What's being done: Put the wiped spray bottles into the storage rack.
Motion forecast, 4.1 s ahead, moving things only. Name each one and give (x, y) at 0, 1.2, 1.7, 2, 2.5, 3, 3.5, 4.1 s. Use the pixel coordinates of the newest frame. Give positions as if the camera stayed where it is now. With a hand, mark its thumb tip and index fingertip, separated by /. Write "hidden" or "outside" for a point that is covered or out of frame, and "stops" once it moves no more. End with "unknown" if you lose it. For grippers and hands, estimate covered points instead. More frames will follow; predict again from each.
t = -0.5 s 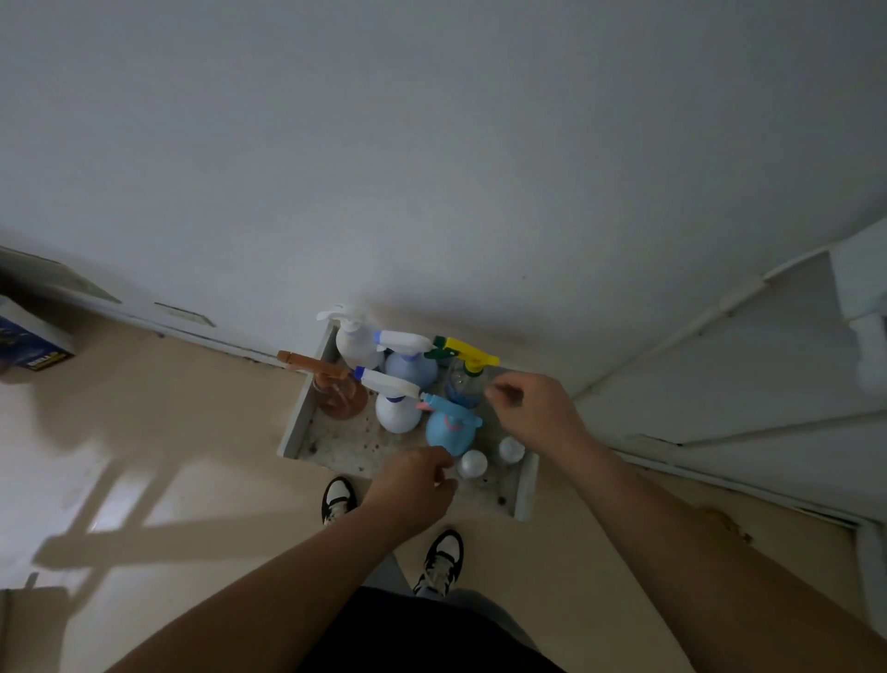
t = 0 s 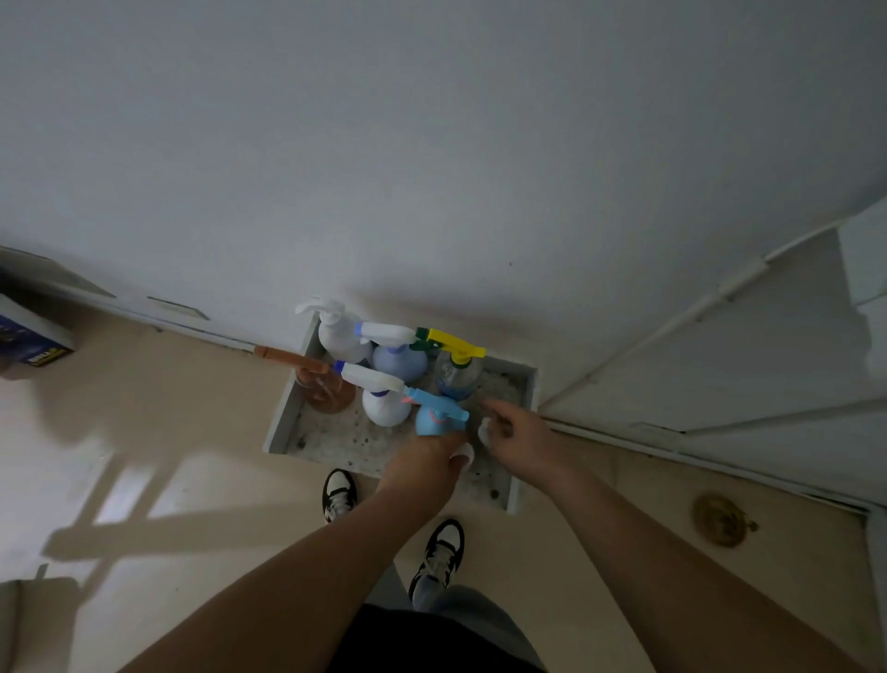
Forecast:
small white spray bottle: (463, 455) (459, 466) (463, 482) (483, 457) (492, 439) (481, 440) stops
small white spray bottle: (488, 432) (509, 431) (508, 437) (524, 433) (529, 406) (509, 392) (496, 388) (493, 375)
left hand: (466, 453)/(470, 428) (424, 418)/(439, 426) (439, 438)/(443, 441) (484, 453)/(491, 444) (479, 436)/(488, 432) (467, 455)/(472, 460) (449, 444)/(454, 441) (440, 438)/(444, 426)
right hand: (492, 423)/(478, 409) (544, 418)/(520, 399) (528, 415)/(518, 408) (546, 412)/(535, 400) (545, 387)/(544, 380) (511, 364)/(532, 375) (500, 365)/(521, 379) (498, 372)/(498, 377)

